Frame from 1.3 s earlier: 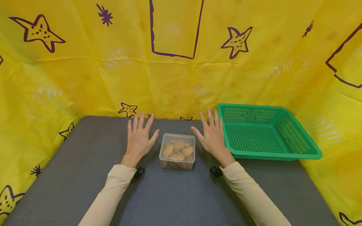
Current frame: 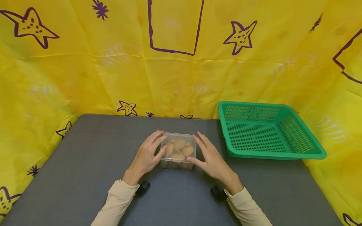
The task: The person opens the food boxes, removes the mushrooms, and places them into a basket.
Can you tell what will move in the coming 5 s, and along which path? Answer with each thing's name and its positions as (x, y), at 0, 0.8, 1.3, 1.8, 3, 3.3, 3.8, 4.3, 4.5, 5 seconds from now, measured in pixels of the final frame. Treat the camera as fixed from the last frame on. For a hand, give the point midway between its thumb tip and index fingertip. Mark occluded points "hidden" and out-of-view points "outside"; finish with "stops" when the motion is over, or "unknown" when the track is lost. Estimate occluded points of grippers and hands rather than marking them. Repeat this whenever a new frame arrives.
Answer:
left hand: (165, 143) (177, 157) stops

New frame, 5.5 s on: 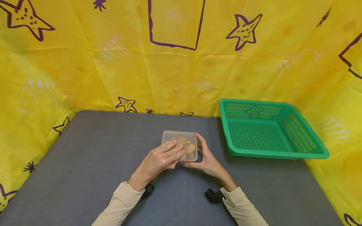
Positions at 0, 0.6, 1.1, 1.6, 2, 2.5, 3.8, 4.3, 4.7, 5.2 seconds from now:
left hand: (178, 157) (178, 158) (171, 149) (165, 144) (165, 142) (165, 140) (164, 146) stops

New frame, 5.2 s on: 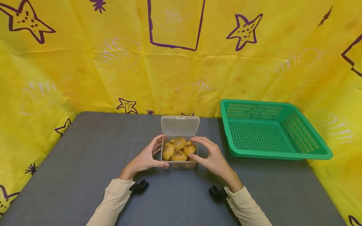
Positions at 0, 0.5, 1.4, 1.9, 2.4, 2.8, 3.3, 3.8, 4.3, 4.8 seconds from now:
yellow-brown mushroom: (189, 150) (189, 150) (189, 150) (190, 150) (191, 145) (190, 139) (190, 140) (193, 141) (195, 141) (210, 135)
right hand: (187, 149) (182, 151) (183, 154) (185, 152) (185, 140) (187, 136) (187, 138) (191, 140) (193, 140) (209, 135)

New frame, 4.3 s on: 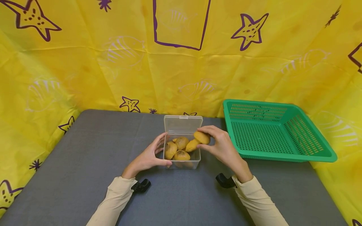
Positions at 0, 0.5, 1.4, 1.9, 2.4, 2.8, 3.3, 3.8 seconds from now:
yellow-brown mushroom: (198, 141) (213, 135) (245, 134) (251, 134) (253, 137) (250, 140) (249, 142) (248, 145)
right hand: (195, 139) (211, 135) (246, 133) (253, 133) (253, 135) (251, 138) (248, 140) (248, 140)

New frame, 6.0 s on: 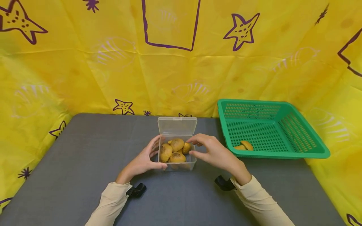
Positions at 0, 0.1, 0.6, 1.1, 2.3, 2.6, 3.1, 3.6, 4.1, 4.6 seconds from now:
yellow-brown mushroom: (178, 158) (178, 158) (178, 158) (178, 158) (182, 154) (181, 154) (181, 158) (182, 156) (188, 146) (203, 136)
right hand: (186, 150) (183, 151) (172, 157) (170, 158) (175, 151) (175, 151) (172, 163) (174, 161) (182, 147) (200, 135)

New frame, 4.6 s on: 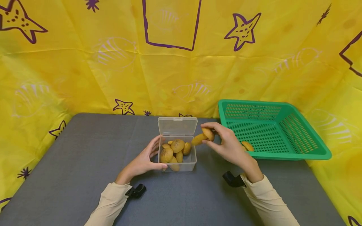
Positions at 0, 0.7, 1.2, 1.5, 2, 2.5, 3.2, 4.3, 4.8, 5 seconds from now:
yellow-brown mushroom: (204, 136) (234, 129) (242, 128) (247, 128) (245, 134) (242, 138) (240, 138) (237, 136) stops
right hand: (200, 136) (235, 128) (245, 127) (249, 127) (246, 132) (243, 135) (241, 135) (241, 132) (231, 132) (224, 135)

